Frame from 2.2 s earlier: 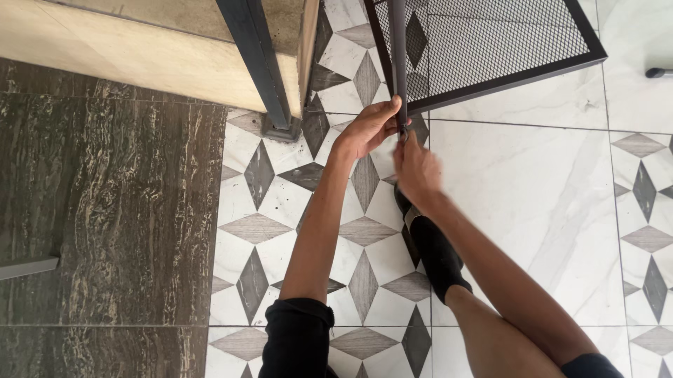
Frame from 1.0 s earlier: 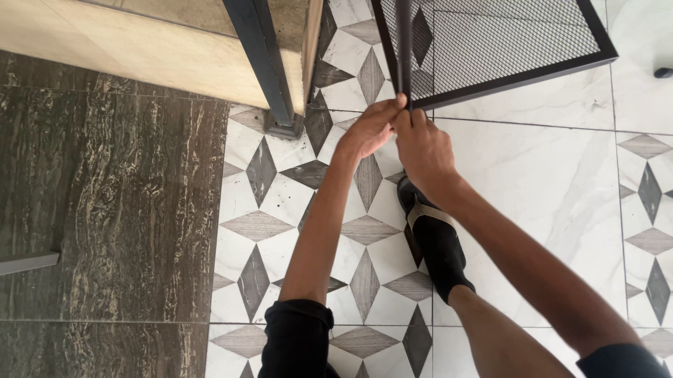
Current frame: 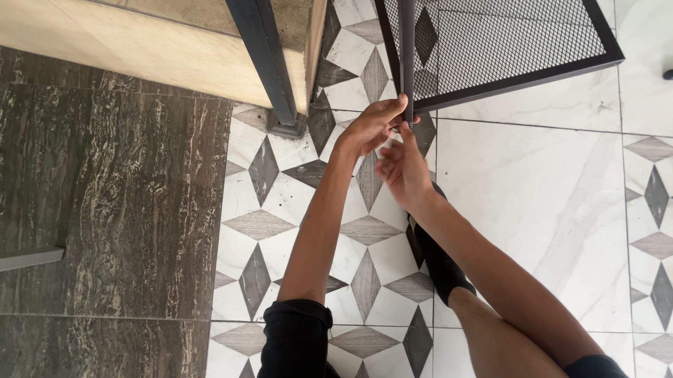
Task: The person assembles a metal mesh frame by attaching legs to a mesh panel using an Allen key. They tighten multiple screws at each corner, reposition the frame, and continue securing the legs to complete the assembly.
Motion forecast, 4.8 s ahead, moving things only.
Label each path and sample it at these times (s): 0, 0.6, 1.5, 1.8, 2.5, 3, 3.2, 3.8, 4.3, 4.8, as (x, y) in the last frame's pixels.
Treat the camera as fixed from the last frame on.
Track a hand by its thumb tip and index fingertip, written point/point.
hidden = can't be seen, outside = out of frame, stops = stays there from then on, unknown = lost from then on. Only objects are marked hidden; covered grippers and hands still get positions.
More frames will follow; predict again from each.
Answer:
black metal mesh panel: (492, 36) (486, 37) (485, 38) (489, 40) (484, 42) (484, 46) (481, 49) (475, 52) (473, 50) (475, 44)
black metal leg: (407, 53) (400, 55) (406, 56) (404, 55) (402, 60) (396, 62) (394, 65) (390, 69) (389, 66) (393, 63)
silver Allen key: hidden (406, 136) (398, 140) (395, 141) (396, 147) (415, 160) (412, 155) (405, 139) (399, 140) (398, 155)
left hand: (404, 97)/(407, 116) (398, 100)/(406, 115) (404, 104)/(407, 123) (404, 100)/(407, 122) (398, 105)/(405, 121) (394, 103)/(402, 119) (392, 101)/(401, 119) stops
right hand: (408, 127)/(391, 144) (405, 142)/(413, 150) (406, 134)/(412, 136) (393, 143)/(396, 133) (389, 145)/(376, 151) (415, 152)/(414, 170) (415, 147)/(409, 167) (413, 140)/(411, 136) (400, 153)/(398, 145) (399, 161)/(388, 144)

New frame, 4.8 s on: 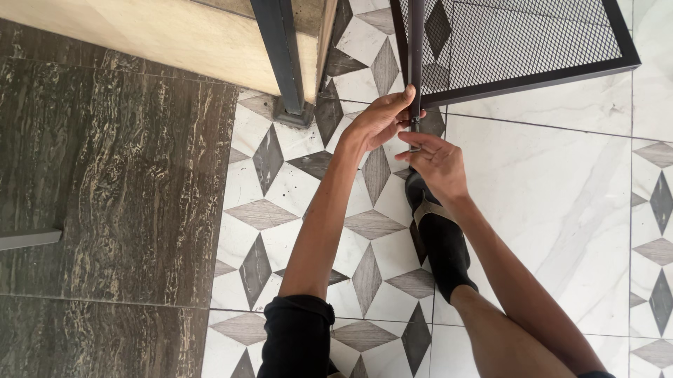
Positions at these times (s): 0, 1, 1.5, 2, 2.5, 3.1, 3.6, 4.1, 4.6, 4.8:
black metal mesh panel: (508, 34) (501, 34) (499, 22) (502, 21) (503, 19) outside outside outside outside outside
black metal leg: (416, 50) (409, 49) (396, 40) (395, 37) (398, 34) (409, 14) outside outside outside outside
silver Allen key: (414, 148) (417, 133) (428, 124) (439, 117) (451, 109) (451, 106) (470, 109) (479, 107) (519, 94) (542, 94)
small black screw: (414, 122) (410, 121) (415, 116) (418, 112) (422, 110) hidden hidden hidden hidden hidden
left hand: (409, 90)/(415, 108) (406, 89)/(413, 105) (402, 81)/(402, 89) (408, 82)/(404, 91) (409, 81)/(405, 88) (388, 61)/(414, 81) (396, 46)/(395, 46) (375, 58)/(375, 65) (376, 65)/(368, 68) (374, 72)/(357, 77)
right hand: (415, 154)/(405, 136) (420, 145)/(426, 152) (434, 130)/(422, 123) (425, 108)/(421, 111) (444, 104)/(438, 112) (440, 104)/(429, 118) (456, 111)/(445, 122) (467, 107)/(453, 121) (504, 94)/(488, 112) (523, 99)/(503, 115)

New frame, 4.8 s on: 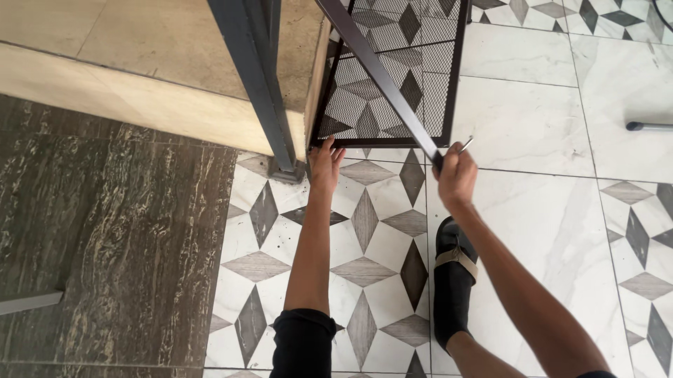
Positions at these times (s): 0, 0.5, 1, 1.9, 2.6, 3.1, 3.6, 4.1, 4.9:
black metal mesh panel: (394, 65) outside stops
black metal leg: (376, 71) (378, 99) (387, 112) (504, 172) (514, 73) outside outside outside outside
silver Allen key: (466, 144) (507, 194) (529, 257) hidden outside outside hidden hidden hidden
left hand: (331, 140)/(317, 145) (336, 160)/(324, 162) (386, 112)/(418, 102) (553, 196)/(536, 164) outside/(668, 78) unknown
right hand: (454, 149)/(441, 163) (496, 201)/(485, 212) (519, 258)/(507, 267) (543, 363)/(526, 369) outside unknown

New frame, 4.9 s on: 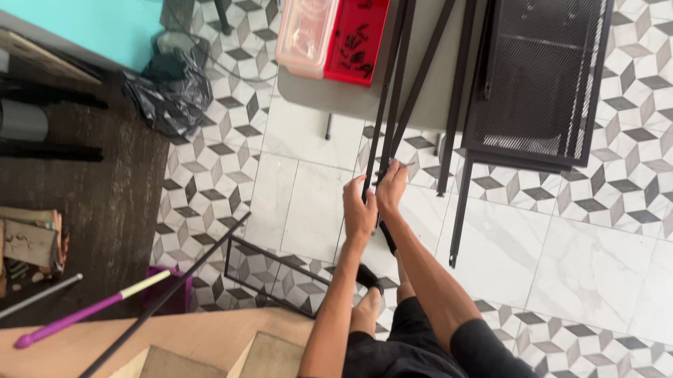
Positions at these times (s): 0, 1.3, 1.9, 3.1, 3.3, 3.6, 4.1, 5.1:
black metal leg: (397, 84) (403, 47) (403, 47) hidden hidden hidden hidden hidden
black metal leg: (156, 307) (156, 307) (156, 307) (156, 307) (156, 307) (160, 341) (135, 341) (193, 253)
silver Allen key: (406, 166) (403, 125) (404, 103) hidden hidden outside outside outside
left hand: (370, 190)/(364, 177) (379, 140)/(379, 137) (343, 88)/(341, 83) outside outside outside/(172, 368) (207, 374)/(207, 366) outside
right hand: (395, 164)/(388, 167) (387, 127)/(386, 136) (391, 107)/(386, 116) (200, 361)/(208, 351) outside/(151, 372) outside outside (150, 343)/(144, 335)

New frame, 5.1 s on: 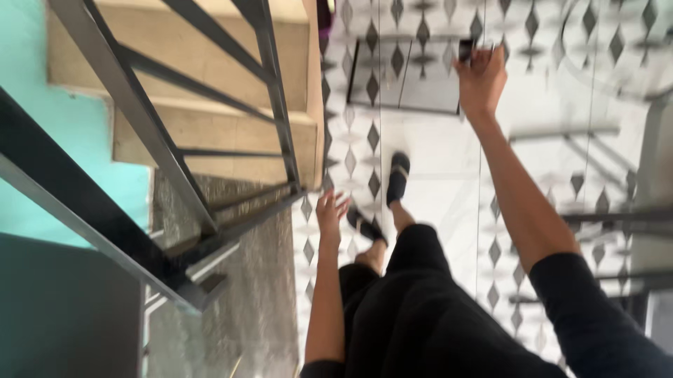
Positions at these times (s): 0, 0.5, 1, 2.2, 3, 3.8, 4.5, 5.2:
black metal leg: (466, 63) (409, 107) (397, 125) (436, 135) (416, 120) (421, 132) stops
silver Allen key: (408, 26) (442, 70) hidden (436, 205) hidden hidden hidden hidden
left hand: (331, 196)/(333, 190) (353, 198)/(354, 191) (426, 151)/(401, 118) (428, 167)/(429, 159) (418, 175)/(415, 162) (421, 182)/(419, 179) stops
right hand: (456, 58)/(477, 55) (407, 91)/(423, 82) (402, 112)/(418, 104) (436, 209)/(434, 207) (429, 199)/(428, 197) (422, 186)/(421, 185) stops

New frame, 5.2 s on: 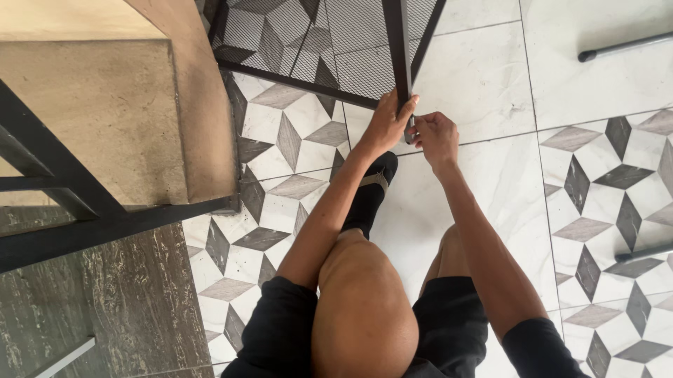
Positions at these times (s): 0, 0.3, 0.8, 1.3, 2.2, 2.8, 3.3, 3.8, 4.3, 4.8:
black metal mesh panel: (328, 26) (328, 26) (328, 26) (328, 26) (336, 14) outside (371, 29) (430, 124) (441, 123) (392, 84)
black metal leg: (397, 40) (397, 36) (394, 44) (389, 48) outside outside outside outside (477, 1) (483, 4)
left hand: (419, 98)/(413, 104) (416, 100)/(411, 100) (412, 101)/(407, 96) (411, 101)/(407, 95) (405, 98)/(358, 97) (385, 56)/(396, 60) (408, 41)/(410, 62) (475, 139)/(468, 144) (462, 87)/(477, 110) (437, 66)/(451, 87)
right hand: (419, 117)/(416, 124) (419, 118)/(417, 123) (413, 119)/(415, 125) (410, 118)/(406, 133) (399, 122)/(393, 129) (389, 83)/(401, 95) (406, 93)/(419, 113) (485, 189)/(490, 208) (509, 150)/(491, 172) (463, 117)/(465, 142)

